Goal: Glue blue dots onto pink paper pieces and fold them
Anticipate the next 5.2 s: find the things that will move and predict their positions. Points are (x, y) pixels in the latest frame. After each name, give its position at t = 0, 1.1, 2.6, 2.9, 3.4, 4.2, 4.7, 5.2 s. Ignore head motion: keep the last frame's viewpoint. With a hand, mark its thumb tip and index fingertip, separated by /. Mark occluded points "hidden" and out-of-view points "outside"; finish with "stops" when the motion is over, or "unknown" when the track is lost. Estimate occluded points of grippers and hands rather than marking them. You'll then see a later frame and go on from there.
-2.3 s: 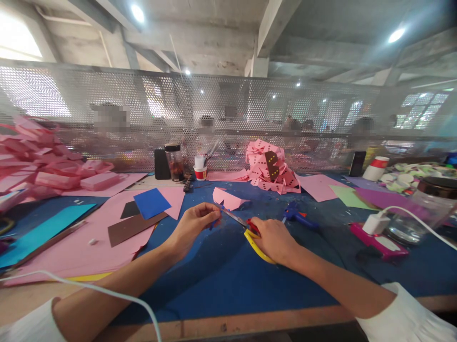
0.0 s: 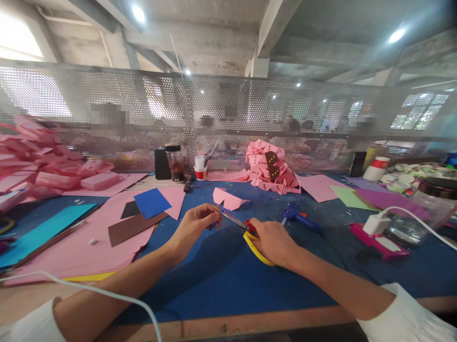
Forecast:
thin blue paper strip: (213, 224) (213, 224) (233, 232) (236, 236) (232, 230) (222, 211) stops
left hand: (222, 213)/(222, 217) (222, 213)/(222, 218) (236, 231)/(233, 233) (237, 237)/(235, 238) (233, 232)/(231, 233) (224, 215)/(223, 219) stops
right hand: (246, 235)/(252, 231) (247, 235)/(253, 232) (239, 233)/(243, 236) (239, 238)/(241, 238) (243, 235)/(248, 233) (248, 233)/(251, 225) stops

